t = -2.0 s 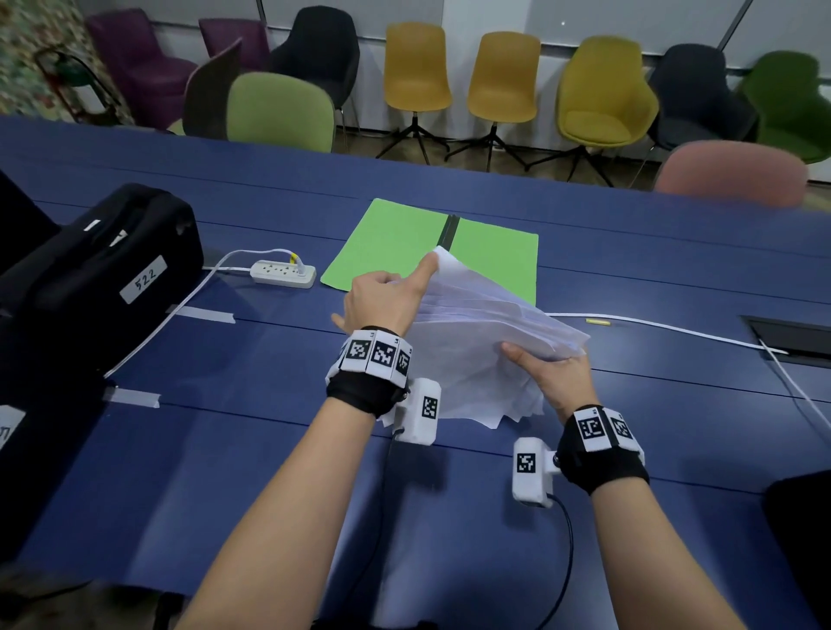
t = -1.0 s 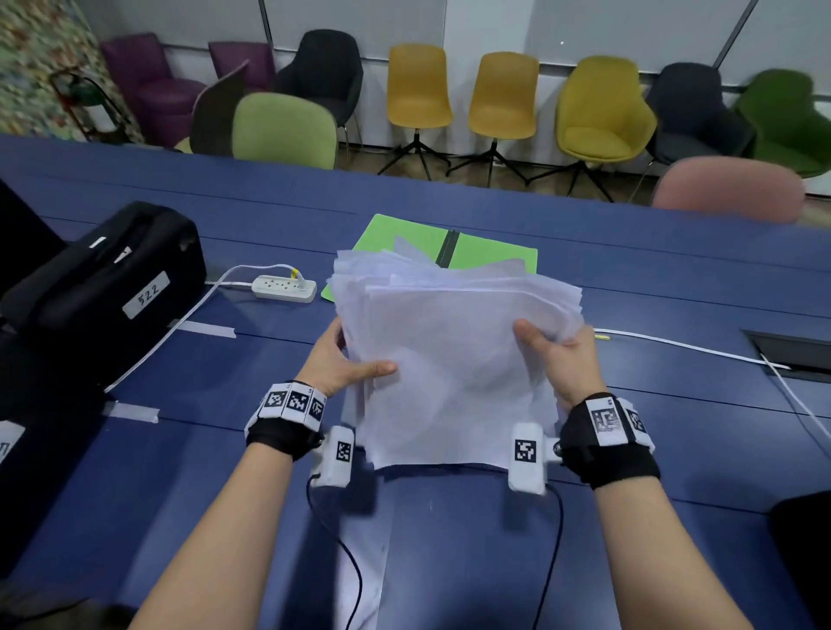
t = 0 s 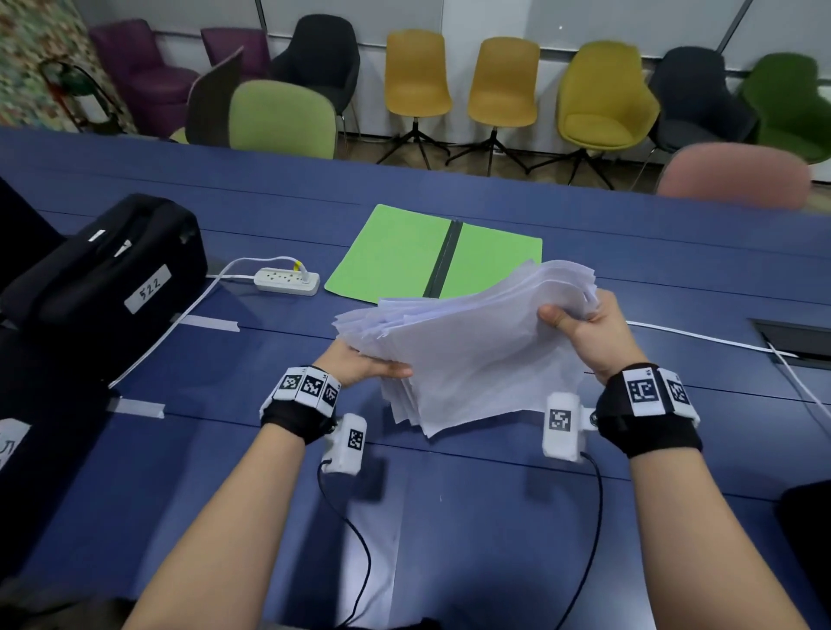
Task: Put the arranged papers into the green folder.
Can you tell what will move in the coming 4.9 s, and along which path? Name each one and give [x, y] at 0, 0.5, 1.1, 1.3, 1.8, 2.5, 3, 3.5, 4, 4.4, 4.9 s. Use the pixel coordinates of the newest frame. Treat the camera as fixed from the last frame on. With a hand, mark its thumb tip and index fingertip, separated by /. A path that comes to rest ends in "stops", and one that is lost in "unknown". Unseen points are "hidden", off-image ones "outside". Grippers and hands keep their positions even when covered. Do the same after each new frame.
stack of white papers: [474, 351] [467, 361] [452, 360] [451, 360] [458, 359] [447, 366] [431, 357] [423, 331] [387, 434] [387, 440] [419, 508]
single white paper sheet: hidden hidden hidden hidden hidden hidden hidden [442, 481] [466, 582] [533, 450] [443, 404]
left hand: [409, 375]/[407, 328] [426, 359]/[415, 333] [417, 358]/[406, 313] [422, 360]/[406, 311] [393, 326]/[392, 325] [416, 334]/[412, 297] [361, 306]/[363, 293] [320, 310]/[314, 308] [317, 436]/[301, 444] [314, 450]/[308, 453] [333, 460]/[341, 460]
right hand: [540, 307]/[539, 294] [524, 341]/[527, 330] [535, 302]/[538, 303] [524, 297]/[528, 300] [499, 351]/[507, 346] [488, 337]/[501, 346] [530, 385]/[565, 394] [533, 378]/[535, 370] [521, 529]/[516, 481] [568, 382]/[574, 376] [528, 362]/[530, 369]

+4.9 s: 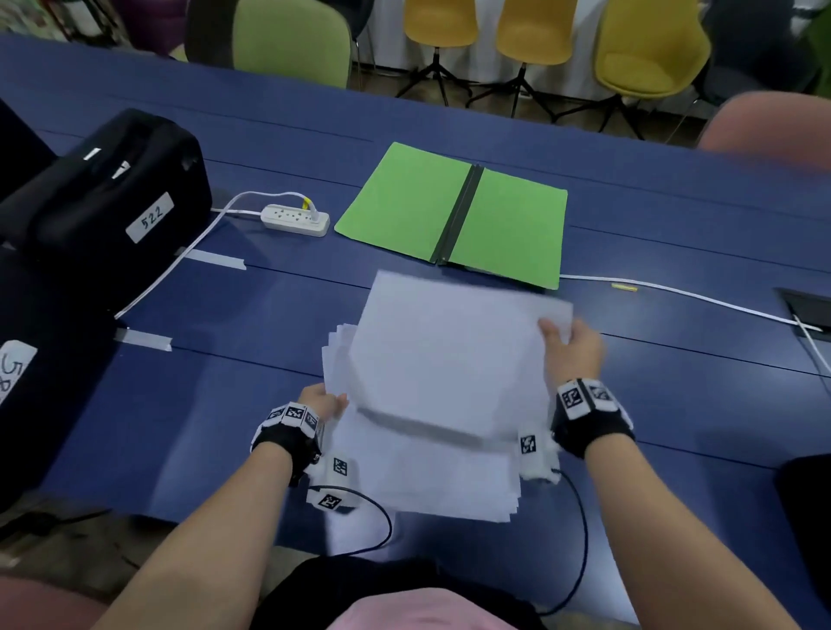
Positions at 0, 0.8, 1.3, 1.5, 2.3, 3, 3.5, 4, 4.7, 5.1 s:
stack of white papers: [422, 452] [442, 447] [441, 386] [432, 430] [471, 264] [455, 317] [457, 324] [453, 318] [448, 316] [456, 326]
left hand: [340, 402]/[347, 402] [372, 414]/[375, 394] [367, 323]/[372, 314] [352, 351]/[339, 371] [367, 271]/[361, 258] [383, 290]/[368, 292] [383, 264]/[363, 284] [383, 260]/[363, 273] [386, 266]/[372, 283] [376, 250]/[359, 283]
right hand: [546, 317]/[547, 324] [513, 417]/[547, 404] [518, 395]/[517, 378] [497, 418]/[509, 419] [554, 310]/[561, 306] [517, 328]/[531, 318] [546, 290]/[550, 305] [544, 284]/[545, 294] [500, 325]/[536, 290] [519, 319]/[524, 311]

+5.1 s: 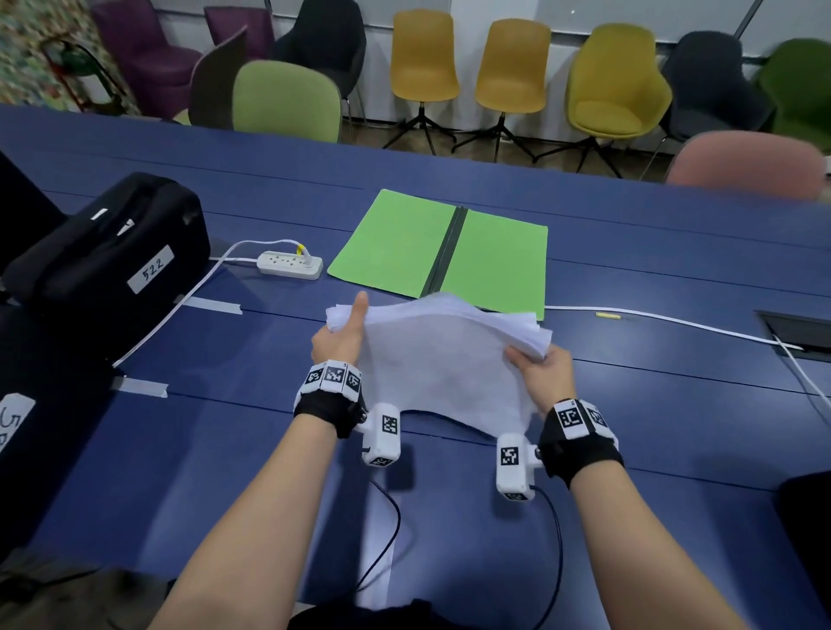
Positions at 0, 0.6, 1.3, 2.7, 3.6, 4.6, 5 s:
stack of white papers: [444, 361] [452, 371] [455, 371] [452, 333] [451, 337] [457, 339] [459, 337]
left hand: [364, 292]/[350, 324] [378, 312]/[354, 334] [380, 314]/[353, 342] [397, 302]/[400, 303] [395, 268]/[373, 306] [410, 271]/[395, 285] [412, 268]/[393, 275]
right hand: [504, 352]/[508, 344] [536, 337]/[540, 347] [519, 373]/[530, 351] [508, 335]/[504, 315] [518, 284]/[512, 295] [532, 297]/[525, 291] [520, 296]/[526, 298]

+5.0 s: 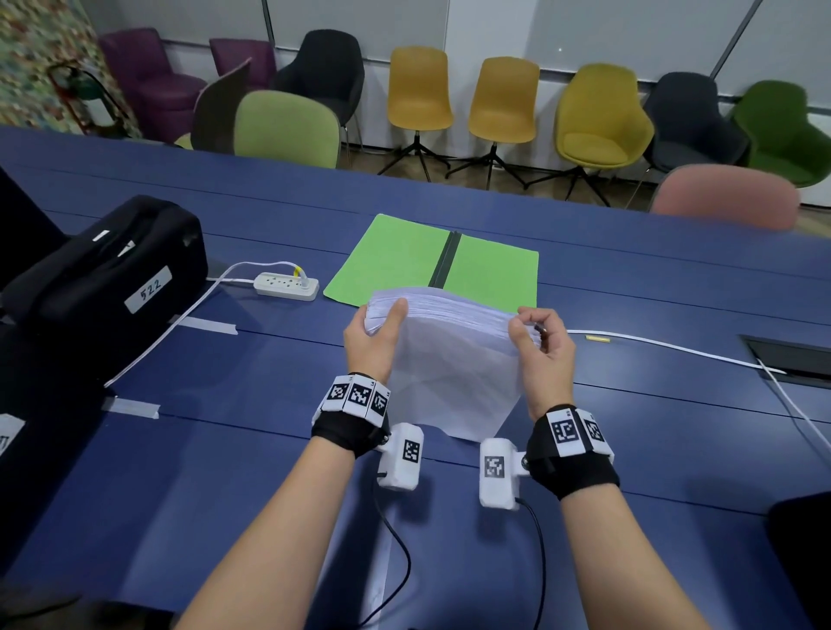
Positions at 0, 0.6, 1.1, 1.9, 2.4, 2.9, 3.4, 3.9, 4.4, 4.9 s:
stack of white papers: [453, 360] [453, 367] [447, 375] [446, 388] [449, 419] [435, 398] [441, 358] [445, 400] [443, 402] [456, 419]
left hand: [408, 293]/[389, 299] [407, 302]/[369, 299] [408, 306]/[393, 331] [379, 316]/[383, 322] [456, 375]/[421, 367] [382, 349]/[383, 348] [382, 357]/[378, 357] [375, 344]/[370, 367] [374, 342]/[359, 369] [492, 375]/[477, 356]
right hand: [512, 321]/[517, 323] [504, 325]/[525, 304] [504, 342]/[494, 345] [498, 338]/[497, 362] [456, 332]/[463, 348] [530, 399]/[533, 404] [506, 377]/[505, 378] [518, 378]/[510, 380] [499, 417]/[505, 404] [478, 349]/[483, 361]

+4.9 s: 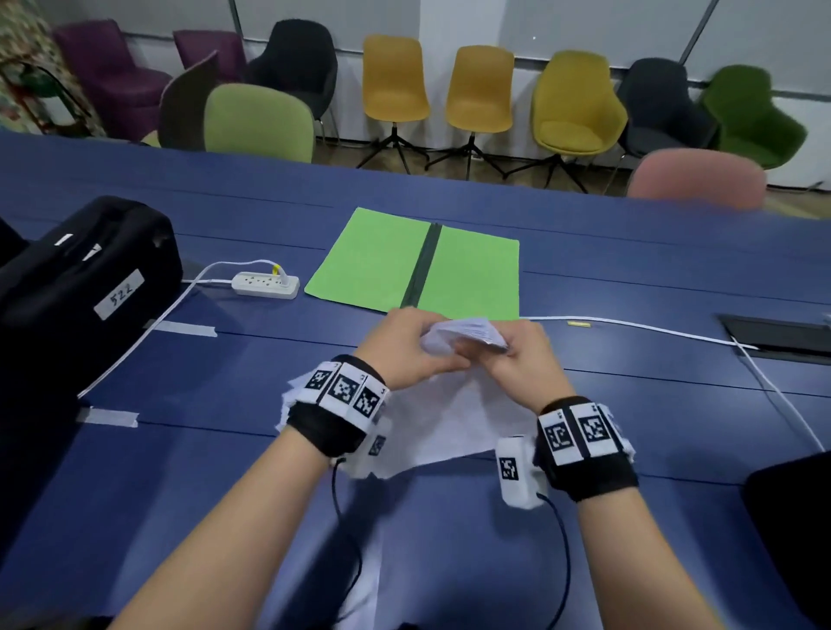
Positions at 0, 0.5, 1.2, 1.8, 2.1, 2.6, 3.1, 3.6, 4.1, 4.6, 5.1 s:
stack of white papers: [441, 409] [425, 388] [428, 373] [434, 383] [441, 405] [430, 382] [423, 373] [421, 390] [423, 390] [430, 381] [438, 364]
left hand: [475, 364]/[460, 345] [388, 317]/[385, 331] [375, 306]/[374, 340] [415, 337]/[396, 319] [364, 319]/[377, 319] [383, 313]/[380, 306] [339, 355]/[344, 343] [344, 346]/[343, 358] [357, 370]/[345, 366] [414, 321]/[402, 312] [396, 310]/[389, 318]
right hand: [461, 338]/[466, 350] [517, 351]/[515, 350] [477, 338]/[471, 347] [483, 328]/[477, 341] [484, 323]/[489, 344] [479, 378]/[485, 387] [490, 363]/[493, 364] [493, 370]/[491, 378] [486, 387]/[487, 385] [465, 358]/[466, 370] [478, 363]/[479, 357]

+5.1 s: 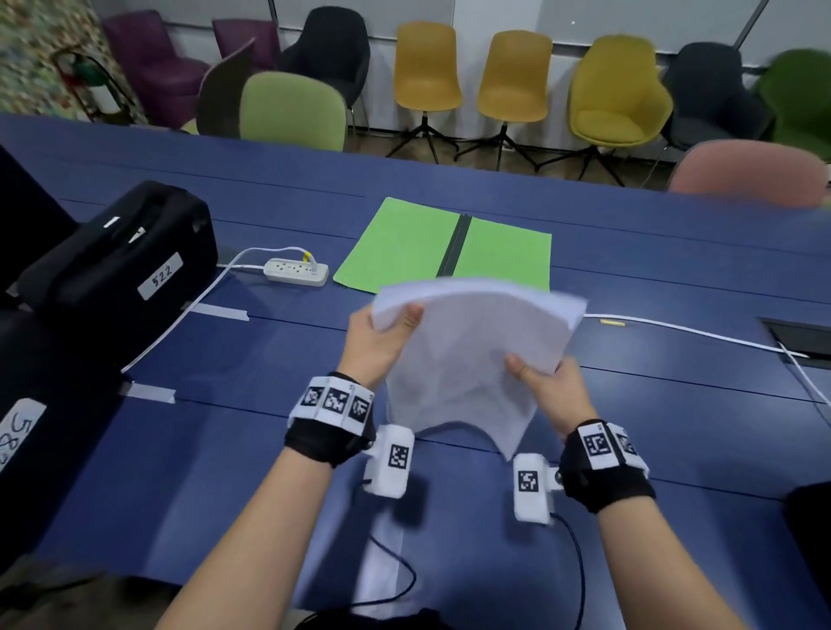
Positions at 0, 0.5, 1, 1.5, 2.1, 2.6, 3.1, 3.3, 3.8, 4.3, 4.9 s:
stack of white papers: [467, 357] [465, 380] [471, 358] [462, 381] [399, 418] [400, 423] [398, 403] [393, 383] [392, 398] [427, 412] [465, 431]
open green folder: [452, 249] [452, 249] [452, 249] [452, 249] [452, 249] [439, 246] [446, 287] [470, 345] [459, 398] [395, 424] [395, 424]
left hand: [428, 301]/[420, 309] [411, 299]/[382, 334] [446, 316]/[436, 318] [421, 348]/[420, 366] [350, 418]/[347, 416] [349, 424]/[351, 424] [341, 403]/[348, 398] [336, 394]/[341, 393] [339, 417]/[345, 413] [367, 420]/[369, 418] [413, 430]/[412, 432]
right hand: [508, 359]/[509, 352] [525, 319]/[523, 360] [512, 333]/[517, 329] [500, 367]/[499, 372] [506, 368]/[504, 366] [535, 309]/[544, 318] [550, 400]/[553, 383] [566, 456]/[556, 444] [542, 482]/[562, 484] [516, 430]/[526, 439] [503, 446]/[504, 436]

